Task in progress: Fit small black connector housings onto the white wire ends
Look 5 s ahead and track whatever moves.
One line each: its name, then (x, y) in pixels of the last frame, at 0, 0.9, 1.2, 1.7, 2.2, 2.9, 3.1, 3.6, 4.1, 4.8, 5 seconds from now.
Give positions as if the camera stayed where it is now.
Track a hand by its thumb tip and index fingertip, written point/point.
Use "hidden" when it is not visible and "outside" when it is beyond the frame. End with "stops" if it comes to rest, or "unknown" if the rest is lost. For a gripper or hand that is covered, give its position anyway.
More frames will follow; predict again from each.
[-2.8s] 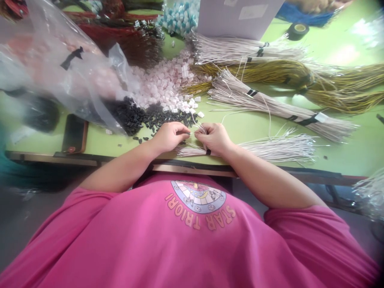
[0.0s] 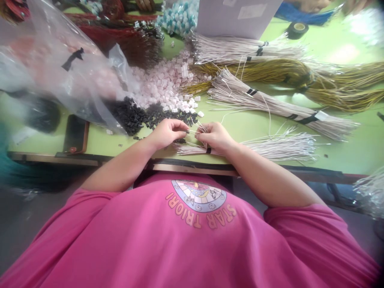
handful of black connector housings: hidden hidden hidden hidden (153, 122) (158, 118) (158, 115) (165, 122) (174, 130) (177, 130) (178, 131)
left hand: (188, 135)/(189, 130) (189, 133)/(188, 130) (190, 134)/(189, 131) (186, 134)/(188, 132) (165, 126)/(165, 117) (164, 115)/(165, 114) (163, 107)/(163, 108) (174, 112)/(174, 111) (184, 125)/(184, 125) (187, 127)/(186, 126) (189, 129)/(187, 128)
right hand: (197, 138)/(197, 139) (199, 136)/(203, 139) (199, 136)/(202, 139) (196, 135)/(199, 137) (194, 137)/(195, 136) (196, 135)/(196, 136) (195, 134)/(191, 132) (194, 131)/(195, 134) (196, 130)/(198, 134) (197, 129)/(205, 135) (196, 129)/(203, 136)

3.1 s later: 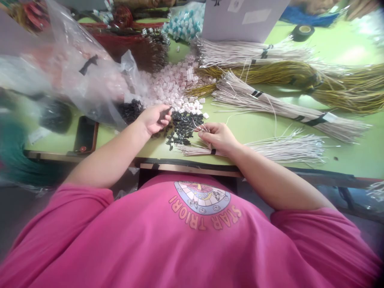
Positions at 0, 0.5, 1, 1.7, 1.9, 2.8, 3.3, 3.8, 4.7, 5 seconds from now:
handful of black connector housings: (164, 117) (171, 123) (179, 131) (182, 131) (183, 132) (181, 130) (175, 129) (181, 132) stops
left hand: (169, 109)/(169, 110) (179, 113)/(179, 112) (190, 126)/(190, 126) (192, 128)/(191, 127) (194, 130)/(192, 129) (190, 126)/(190, 125) (187, 123)/(183, 123) (193, 121)/(188, 128) (195, 119)/(186, 125) (195, 120)/(185, 125)
right hand: (200, 135)/(196, 133) (199, 132)/(200, 135) (201, 131)/(203, 135) (202, 130)/(210, 137) (201, 130)/(208, 138) (199, 131)/(200, 131) (200, 132)/(198, 133) (199, 132)/(202, 135) stops

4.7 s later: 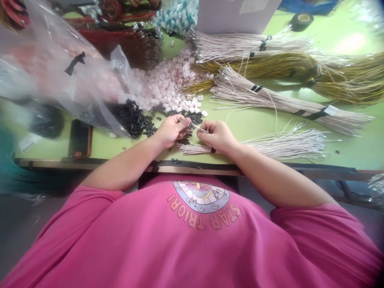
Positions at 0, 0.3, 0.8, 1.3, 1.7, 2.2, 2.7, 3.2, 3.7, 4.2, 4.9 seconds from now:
handful of black connector housings: (181, 130) (181, 129) (182, 127) (182, 126) (183, 127) (184, 128) (173, 127) (181, 129) (183, 129) (184, 130) (181, 128)
left hand: (194, 118)/(184, 125) (194, 119)/(184, 125) (196, 125)/(190, 127) (193, 130)/(191, 128) (193, 130)/(190, 128) (195, 131)/(192, 129) (182, 119)/(186, 122) (192, 134)/(187, 129) (194, 136)/(191, 130) (196, 136)/(193, 133) (193, 133)/(191, 130)

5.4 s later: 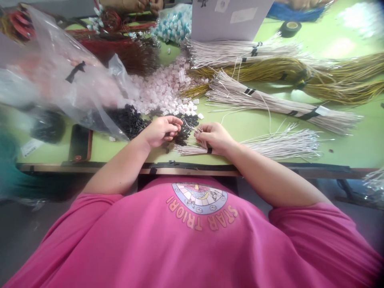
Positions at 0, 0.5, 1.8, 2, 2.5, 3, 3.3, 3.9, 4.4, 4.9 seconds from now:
handful of black connector housings: (171, 132) (177, 135) (180, 133) (180, 133) (182, 135) (184, 138) (182, 134) (172, 132) (174, 134) (180, 135)
left hand: (178, 133)/(180, 125) (184, 133)/(186, 130) (187, 135)/(183, 134) (186, 135)/(183, 135) (186, 135)/(186, 136) (187, 137)/(187, 138) (187, 136)/(185, 137) (180, 127)/(178, 129) (180, 128)/(186, 130) (187, 136)/(189, 132)

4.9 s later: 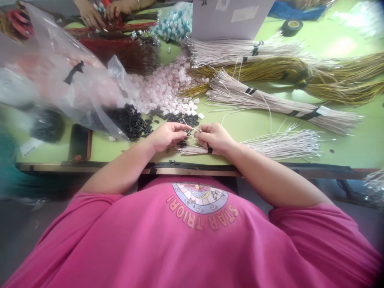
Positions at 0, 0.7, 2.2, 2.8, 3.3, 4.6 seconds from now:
left hand: (187, 136)/(190, 132) (191, 135)/(190, 135) (183, 128)/(190, 130) (185, 131)/(188, 134) (185, 132)/(189, 131) (193, 137)/(195, 134)

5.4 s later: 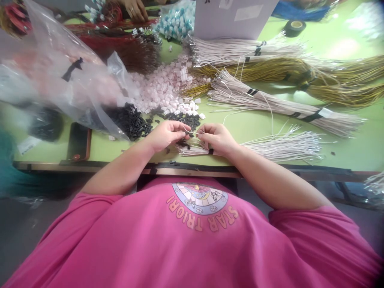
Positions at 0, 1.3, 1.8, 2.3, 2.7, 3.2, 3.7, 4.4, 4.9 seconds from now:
handful of black connector housings: (181, 134) (180, 132) (181, 133) (182, 133) (182, 133) (177, 131) (167, 130) (172, 132) (172, 132)
left hand: (188, 135)/(190, 131) (191, 138)/(189, 133) (190, 138)/(189, 134) (192, 138)/(191, 135) (192, 138)/(192, 135) (180, 137)/(186, 131) (174, 122)/(173, 120) (184, 122)/(180, 124) (182, 119)/(180, 127)
right hand: (198, 136)/(199, 137) (200, 138)/(200, 139) (202, 138)/(202, 140) (200, 138)/(203, 140) (199, 138)/(200, 140) (201, 138)/(198, 136) (185, 136)/(182, 131) (189, 131)/(187, 134) (189, 133)/(187, 136)

